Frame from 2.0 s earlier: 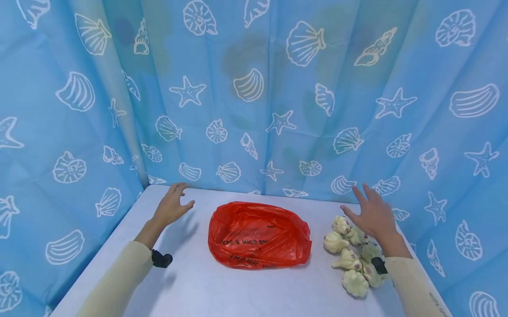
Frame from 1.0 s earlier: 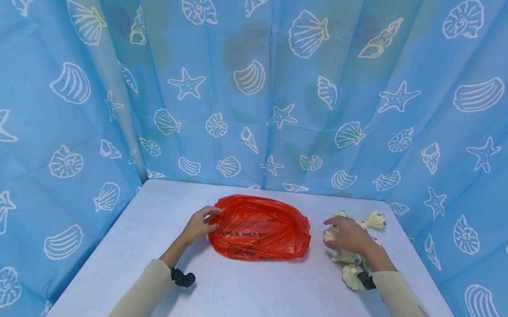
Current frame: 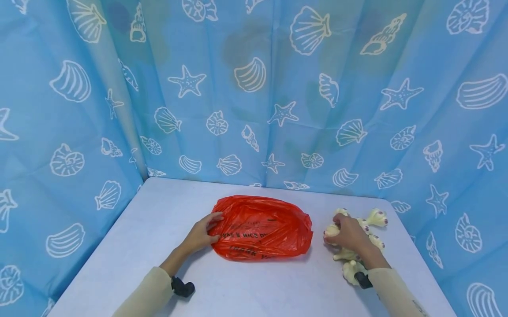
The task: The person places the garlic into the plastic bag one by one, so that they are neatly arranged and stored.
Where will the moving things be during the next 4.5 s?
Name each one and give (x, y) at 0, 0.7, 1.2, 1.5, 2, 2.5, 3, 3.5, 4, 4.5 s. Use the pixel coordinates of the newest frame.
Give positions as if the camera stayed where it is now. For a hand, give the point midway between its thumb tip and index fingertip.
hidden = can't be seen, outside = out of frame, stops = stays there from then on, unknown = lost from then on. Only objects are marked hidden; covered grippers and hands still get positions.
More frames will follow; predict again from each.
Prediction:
white garlic bulb: (332, 232) (332, 231) (331, 230) (333, 231) (332, 232) (329, 232) (331, 230) (331, 225) (330, 217) (321, 206)
left hand: (228, 222) (228, 223) (227, 222) (228, 215) (232, 208) stops
right hand: (328, 228) (331, 229) (329, 228) (331, 227) (330, 229) (328, 226) (331, 225) (331, 222) (330, 214) (320, 204)

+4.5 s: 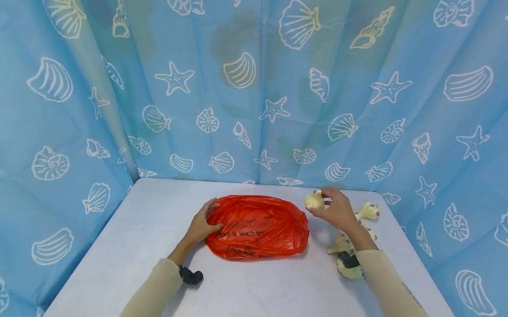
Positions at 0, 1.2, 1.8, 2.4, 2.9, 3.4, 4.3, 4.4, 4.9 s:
white garlic bulb: (314, 202) (277, 209) (282, 215) (283, 217) (280, 217) stops
right hand: (313, 200) (278, 208) (284, 213) (284, 215) (282, 215) stops

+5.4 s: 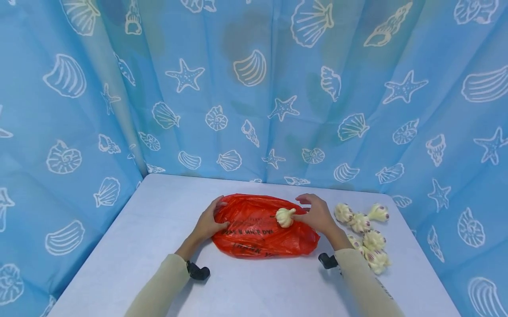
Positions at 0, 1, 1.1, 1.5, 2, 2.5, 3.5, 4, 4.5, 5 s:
white garlic bulb: (379, 213) (379, 213) (379, 213) (379, 213) (374, 218) (375, 216) (363, 197) (351, 191) (339, 186) (324, 184)
right hand: (296, 205) (354, 194) (357, 196) (370, 210) (373, 216) (375, 214) (360, 195) (350, 190) (337, 184) (324, 182)

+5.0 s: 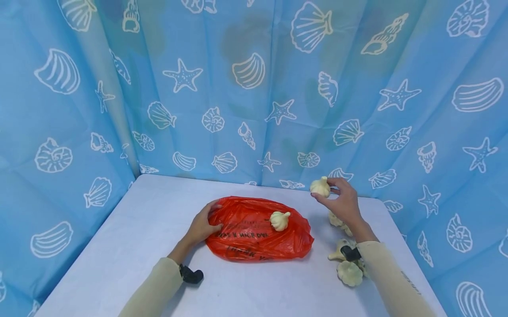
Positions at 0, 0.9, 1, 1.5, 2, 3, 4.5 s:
white garlic bulb: (320, 188) (296, 192) (293, 192) (281, 197) (272, 200) (267, 208) (262, 217)
right hand: (320, 186) (297, 190) (294, 191) (282, 194) (273, 199) (268, 207) (267, 214)

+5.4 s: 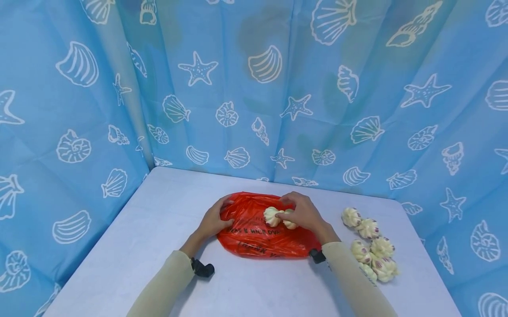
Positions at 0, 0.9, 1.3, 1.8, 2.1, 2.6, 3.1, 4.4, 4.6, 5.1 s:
right hand: (281, 206) (317, 195) (339, 196) (357, 200) (361, 208) (362, 215) (361, 218) (362, 217) (369, 211) (377, 219)

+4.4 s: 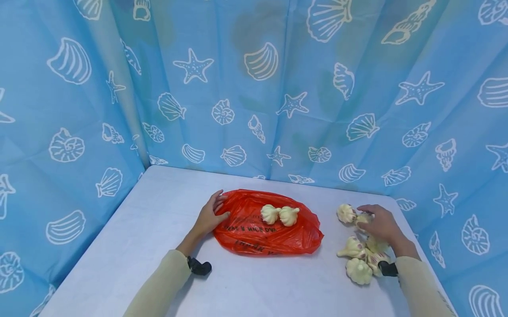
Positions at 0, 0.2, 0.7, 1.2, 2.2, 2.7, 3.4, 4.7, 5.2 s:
white garlic bulb: (364, 222) (364, 223) (363, 223) (363, 225) (363, 219) (362, 219) (365, 211) (333, 192) (316, 188)
right hand: (357, 214) (364, 208) (372, 215) (365, 215) (361, 218) (359, 217) (362, 209) (332, 188) (315, 187)

